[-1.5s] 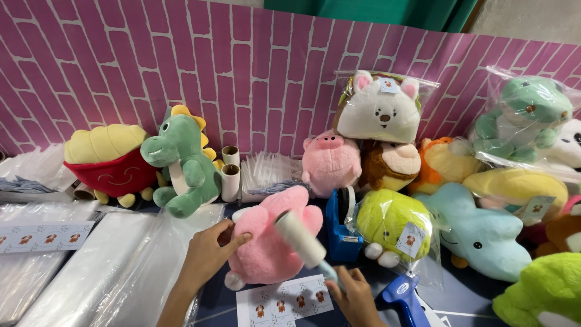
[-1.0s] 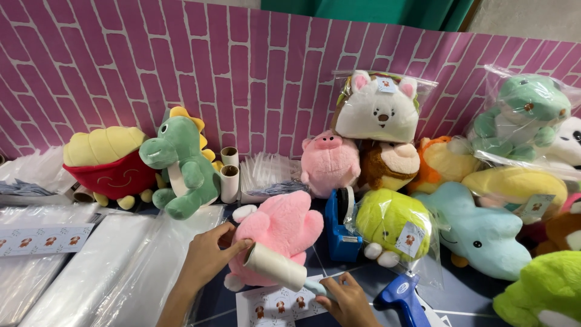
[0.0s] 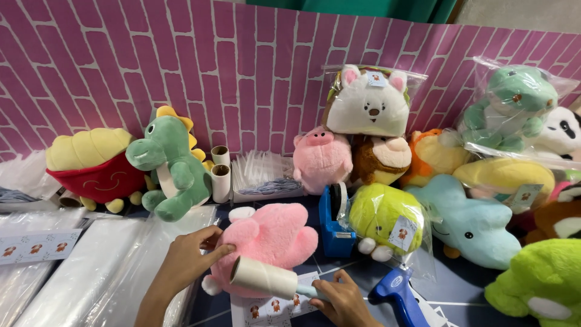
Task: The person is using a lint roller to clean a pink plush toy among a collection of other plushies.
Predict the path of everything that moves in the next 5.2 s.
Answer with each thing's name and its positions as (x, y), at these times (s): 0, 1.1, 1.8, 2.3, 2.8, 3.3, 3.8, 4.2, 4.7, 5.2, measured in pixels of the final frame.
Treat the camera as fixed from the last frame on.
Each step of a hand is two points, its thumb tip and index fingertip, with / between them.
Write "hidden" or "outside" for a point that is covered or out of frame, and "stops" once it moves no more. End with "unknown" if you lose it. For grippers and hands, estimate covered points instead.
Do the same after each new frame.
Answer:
lint roller with light blue handle: (271, 280) (281, 265) (303, 240) (302, 242) (283, 266) (280, 268) (293, 250) (284, 264) (291, 253) (305, 240)
left hand: (234, 248)/(220, 252) (227, 238)/(210, 250) (226, 232)/(207, 248) (228, 233)/(208, 249) (226, 238)/(208, 250) (227, 239)/(209, 251) (227, 238)/(209, 252) (227, 238)/(207, 252) (230, 233)/(212, 248) (237, 237)/(219, 250)
right hand: (311, 301)/(314, 290) (320, 295)/(317, 278) (322, 281)/(328, 275) (322, 282)/(328, 273) (314, 299)/(319, 287) (316, 299)/(320, 291) (325, 287)/(326, 278) (319, 296)/(318, 282) (323, 291)/(321, 278) (330, 282)/(331, 274)

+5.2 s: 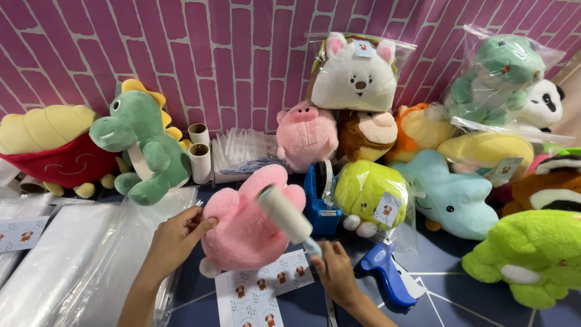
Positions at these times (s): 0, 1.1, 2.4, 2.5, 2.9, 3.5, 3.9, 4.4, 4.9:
lint roller with light blue handle: (289, 219) (289, 219) (311, 200) (289, 219) (301, 207) (266, 243) (273, 234) (272, 241) (263, 253)
right hand: (314, 260)/(315, 251) (309, 259)/(314, 253) (324, 245)/(324, 245) (309, 259)/(314, 251) (316, 250)/(320, 245) (298, 270)/(305, 260) (299, 268)/(309, 256) (301, 270)/(309, 257) (296, 277)/(302, 264)

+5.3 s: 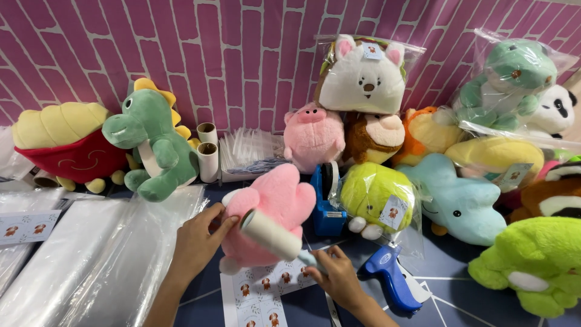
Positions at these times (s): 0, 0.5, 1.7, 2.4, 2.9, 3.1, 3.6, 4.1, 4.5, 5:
lint roller with light blue handle: (278, 240) (276, 240) (291, 223) (290, 225) (303, 212) (278, 237) (261, 263) (265, 255) (270, 247) (266, 254)
left hand: (236, 218)/(222, 226) (241, 225)/(234, 231) (234, 216)/(218, 228) (229, 215)/(214, 228) stops
right hand: (305, 270)/(312, 257) (307, 270)/(310, 256) (311, 260)/(319, 254) (318, 262)/(320, 255) (322, 254)/(323, 251) (303, 270)/(314, 259) (296, 279)/(308, 271) (299, 276)/(311, 267) stops

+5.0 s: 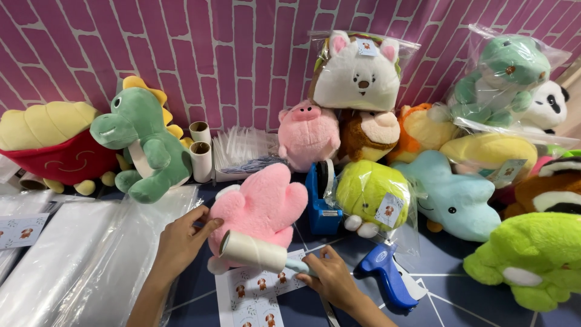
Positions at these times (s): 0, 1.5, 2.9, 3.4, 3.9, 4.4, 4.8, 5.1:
pink plush toy: (256, 214) (251, 220) (252, 223) (251, 222) (251, 220) (252, 226) (256, 223) (260, 222)
lint roller with light blue handle: (261, 254) (312, 204) (311, 203) (288, 227) (285, 228) (305, 211) (272, 241) (265, 247)
right hand: (297, 277)/(307, 267) (325, 248)/(327, 254) (325, 245)/(325, 249) (312, 264)/(315, 255) (312, 266)/(315, 253) (320, 253)/(323, 250) (305, 271)/(308, 261) (296, 273)/(305, 264)

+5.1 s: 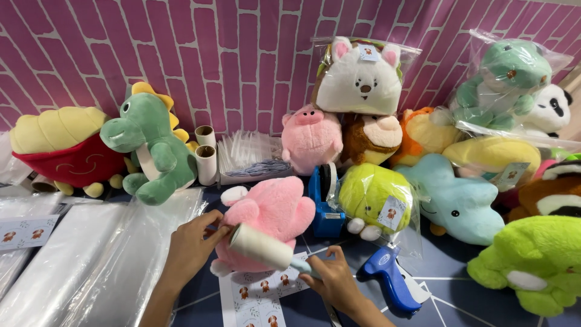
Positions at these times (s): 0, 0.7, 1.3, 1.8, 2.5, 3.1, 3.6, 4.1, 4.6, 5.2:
pink plush toy: (263, 224) (265, 230) (263, 228) (260, 225) (250, 219) (240, 206) (243, 209) (245, 214) stops
lint roller with light blue handle: (269, 250) (293, 223) (266, 263) (258, 270) (308, 213) (277, 245) (265, 263) (248, 292) (255, 285) (263, 264)
left hand: (230, 227)/(223, 233) (243, 230)/(226, 238) (234, 226)/(222, 235) (229, 224)/(219, 232) (219, 216)/(207, 230) (209, 206)/(200, 229) (217, 208)/(205, 226) (221, 211)/(207, 230) stops
right hand: (299, 275)/(308, 266) (313, 262)/(320, 255) (298, 283)/(307, 272) (296, 286)/(306, 279) (322, 256)/(325, 254) (303, 277)/(311, 267) (298, 285)/(307, 273) (287, 297)/(298, 284) (293, 295)/(302, 279) (298, 285)/(306, 275)

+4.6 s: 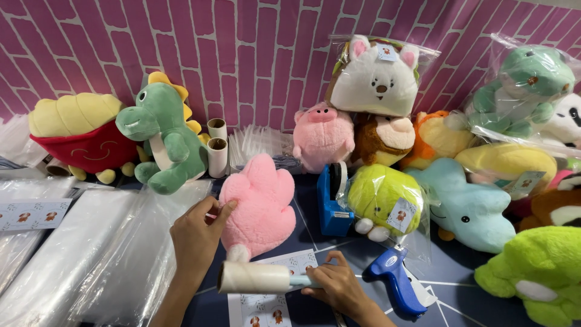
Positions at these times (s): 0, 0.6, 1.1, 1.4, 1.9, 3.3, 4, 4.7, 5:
lint roller with light blue handle: (262, 279) (271, 259) (261, 276) (263, 272) (264, 270) (264, 270) (279, 246) (263, 269) (261, 272)
right hand: (300, 292)/(309, 276) (306, 282)/(313, 272) (301, 289)/(308, 275) (301, 290)/(308, 276) (303, 288)/(310, 276) (302, 286)/(311, 278) (311, 274)/(318, 266) (304, 284)/(311, 275) (302, 284)/(310, 276)

